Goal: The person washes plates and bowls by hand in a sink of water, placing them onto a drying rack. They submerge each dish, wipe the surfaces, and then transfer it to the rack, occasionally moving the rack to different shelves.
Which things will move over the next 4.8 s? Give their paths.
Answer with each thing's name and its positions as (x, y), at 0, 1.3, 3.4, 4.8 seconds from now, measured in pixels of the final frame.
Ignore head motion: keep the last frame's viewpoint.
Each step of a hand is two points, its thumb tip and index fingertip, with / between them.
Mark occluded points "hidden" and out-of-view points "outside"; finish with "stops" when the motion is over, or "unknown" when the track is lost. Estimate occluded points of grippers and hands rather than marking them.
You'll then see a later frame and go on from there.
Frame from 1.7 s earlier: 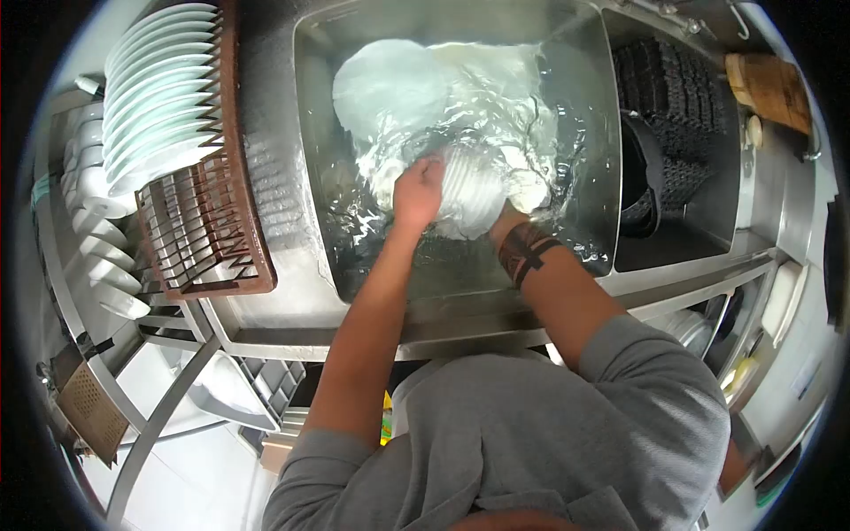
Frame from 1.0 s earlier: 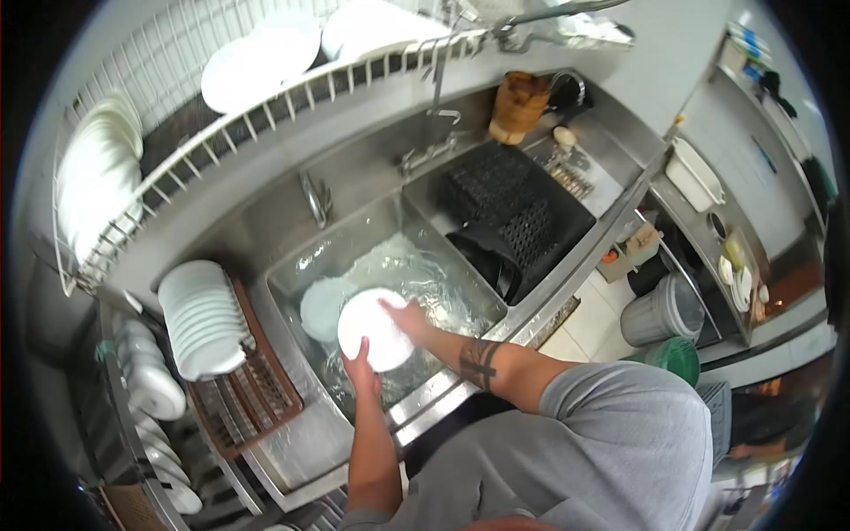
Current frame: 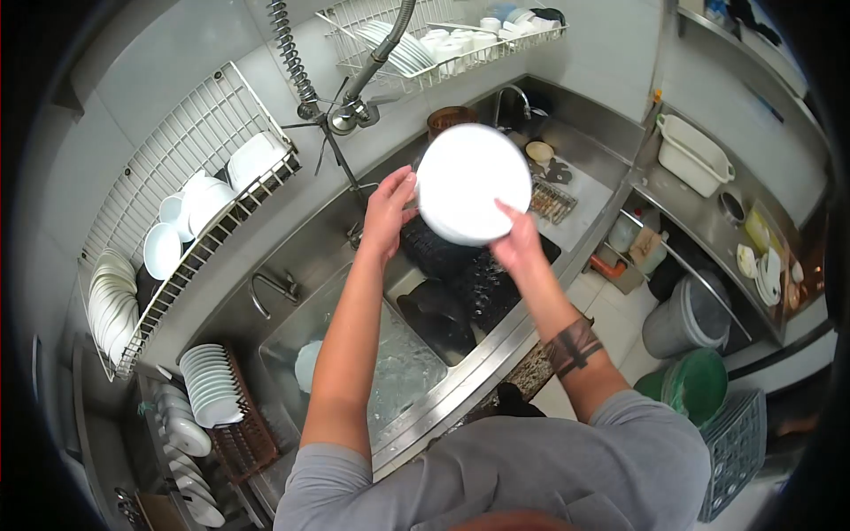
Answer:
stack of small white plates: (474, 185) (442, 35) (420, 55) hidden
left hand: (413, 179)/(413, 173) (371, 421)/(378, 420) (370, 413)/(380, 414) (326, 378)/(319, 381)
right hand: (495, 196)/(490, 185) (453, 5)/(462, 2) (434, 32)/(427, 15) (339, 360)/(350, 355)

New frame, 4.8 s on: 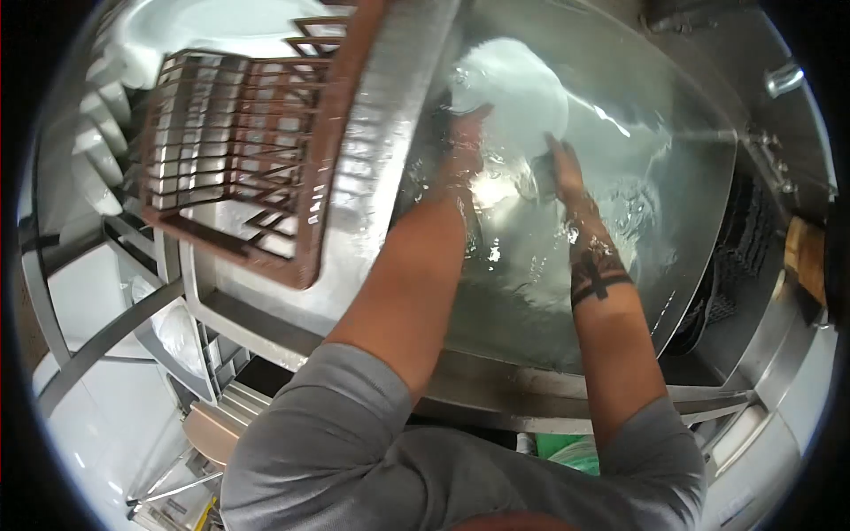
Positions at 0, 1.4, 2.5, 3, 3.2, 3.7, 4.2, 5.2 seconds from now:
stack of white plates: (509, 100) (518, 186) (561, 229) (570, 254) (575, 260) (584, 263) (580, 249) (578, 361)
left hand: (489, 116)/(468, 102) (451, 126)/(474, 145) (564, 241)/(548, 213) (586, 267)/(567, 218) (585, 253)/(579, 236) (602, 275)/(588, 206) (585, 263)/(567, 207) (612, 340)/(650, 305)
right hand: (547, 132)/(554, 136) (559, 194)/(560, 173) (573, 222)/(548, 210) (578, 227)/(553, 213) (579, 232)/(555, 218) (586, 246)/(564, 230) (589, 264)/(569, 246) (644, 306)/(628, 252)

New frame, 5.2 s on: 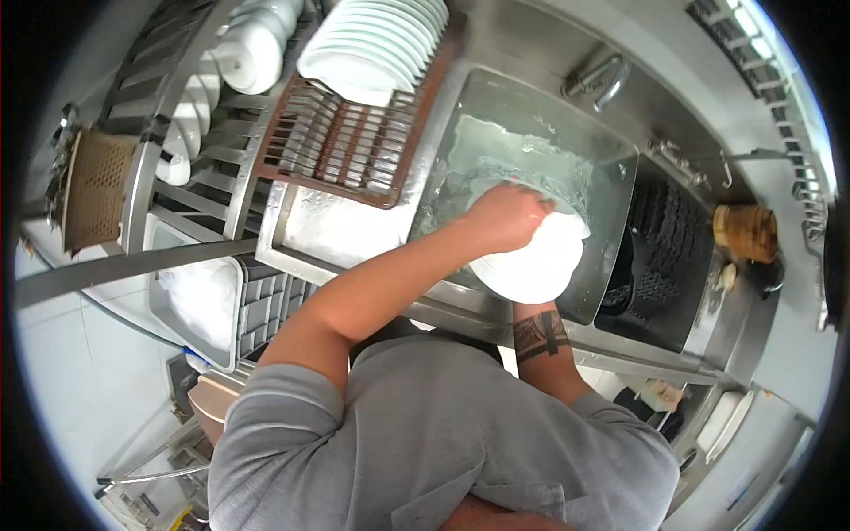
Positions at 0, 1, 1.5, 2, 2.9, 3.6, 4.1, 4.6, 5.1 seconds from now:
stack of white plates: (527, 263) (462, 263) (468, 280) (467, 264) (470, 274) stops
white plate: (534, 220) (329, 87) (331, 94) hidden hidden hidden hidden hidden hidden
white plate: hidden (462, 262) (465, 254) (372, 99) (325, 104) hidden hidden hidden hidden
white plate: hidden hidden hidden (481, 261) (478, 269) (416, 118) (351, 98) (339, 97) (343, 106)
left hand: (528, 214)/(543, 200) (328, 62)/(342, 51) (451, 250)/(483, 246) (319, 83)/(360, 66) (443, 273)/(463, 257) (361, 102)/(391, 86) (326, 78)/(337, 64) (321, 72)/(328, 65) (323, 87)/(333, 76)
right hand: (557, 227)/(543, 202) (496, 234)/(480, 198) (509, 255)/(497, 215) (510, 232)/(488, 192) (502, 242)/(488, 201) (484, 239)/(482, 198) unknown

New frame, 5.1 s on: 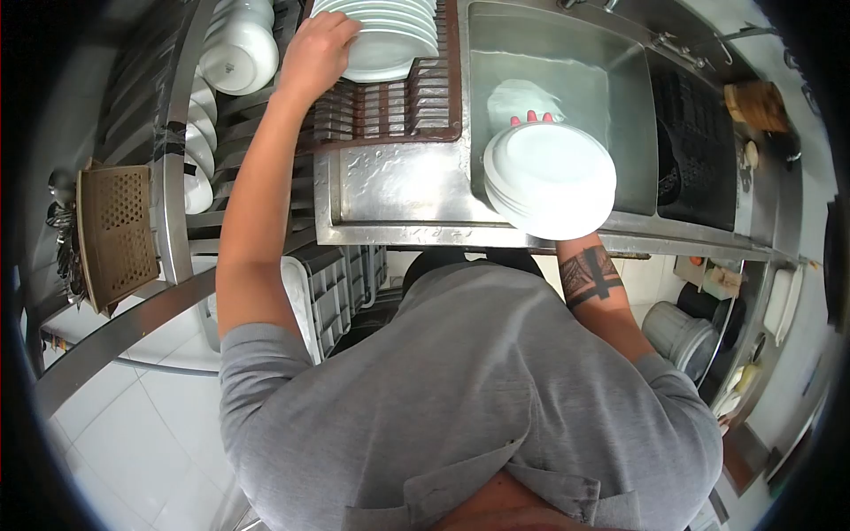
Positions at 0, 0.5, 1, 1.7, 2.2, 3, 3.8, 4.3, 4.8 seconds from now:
white plate: (555, 179) (559, 172) (521, 90) (371, 62) (365, 65) hidden hidden hidden hidden
white plate: hidden hidden (558, 175) (553, 174) (549, 173) (428, 55) (362, 74) (362, 74) hidden
white plate: hidden hidden hidden hidden hidden (553, 175) (549, 171) (547, 137) (382, 76)
left hand: (357, 36)/(365, 23) (545, 202)/(577, 187) (459, 75)/(509, 68) (337, 44)/(353, 28) (547, 214)/(567, 201) (356, 57)/(409, 31) (538, 213)/(557, 192) (509, 129)/(544, 112) (333, 67)/(366, 49)

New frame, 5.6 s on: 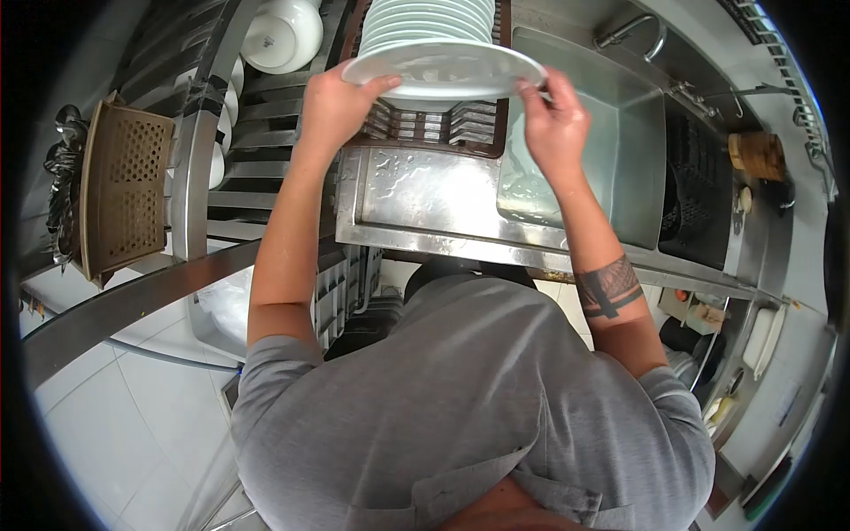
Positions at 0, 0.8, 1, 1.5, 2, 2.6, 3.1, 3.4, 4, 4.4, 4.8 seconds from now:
stack of white plates: (444, 70) (422, 103) (422, 103) (422, 103) (422, 103) (422, 103) (422, 103) (422, 103) (422, 103) (422, 103) hidden
stack of white plates: (552, 130) (552, 130) (552, 130) (550, 123) (582, 113) (607, 129) (612, 130) (605, 137) (634, 165) (632, 191) (599, 212)
white plate: hidden hidden hidden hidden hidden hidden hidden hidden (618, 145) (640, 127) (450, 114)
white plate: hidden hidden hidden hidden hidden hidden hidden hidden hidden (608, 189) (599, 204)
left hand: (398, 77)/(383, 70) (544, 190)/(542, 167) (554, 182)/(536, 169) (510, 142)/(512, 146) (543, 125)/(542, 114) (578, 155)/(568, 134) (588, 154)/(577, 128) (571, 161)/(559, 131) (612, 156)/(627, 148) (603, 106)/(638, 101) (401, 88)/(442, 79)
right hand: (525, 84)/(529, 66) (576, 149)/(580, 150) (561, 160)/(563, 156) (569, 130)/(565, 130) (563, 135)/(560, 129) (581, 151)/(568, 145) (581, 157)/(568, 150) (581, 154)/(567, 147) (616, 164)/(598, 147) (629, 160)/(609, 136) (616, 171)/(593, 144)

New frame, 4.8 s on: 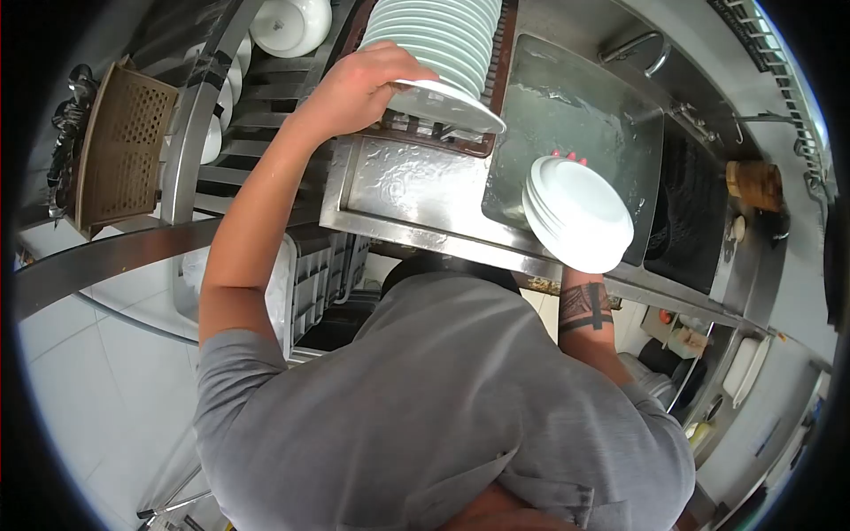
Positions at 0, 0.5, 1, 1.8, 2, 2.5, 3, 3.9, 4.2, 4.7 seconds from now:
white plate: (437, 106) (428, 91) (411, 97) (411, 97) (411, 97) hidden hidden hidden hidden hidden
white plate: (586, 214) (579, 221) (577, 216) (576, 173) (576, 148) (412, 110) (407, 110) (407, 110) hidden hidden
white plate: hidden hidden hidden hidden (580, 199) (572, 200) (578, 201) (588, 173) (557, 134) (424, 118)
left hand: (393, 77)/(433, 71) (376, 66)/(409, 57) (527, 204)/(545, 185) (587, 186)/(611, 170) (535, 138)/(581, 123) (383, 93)/(418, 83) (574, 245)/(596, 228) (587, 188)/(609, 166) (500, 117)/(560, 106) (393, 101)/(424, 95)
right hand: (603, 180)/(583, 152) (598, 188)/(579, 159) (595, 178)/(575, 149) (594, 162)/(570, 136) (597, 161)/(573, 134) (594, 165)/(568, 137) (589, 162)/(563, 135) (546, 172)/(558, 138) (613, 169)/(586, 141) (607, 175)/(584, 146)

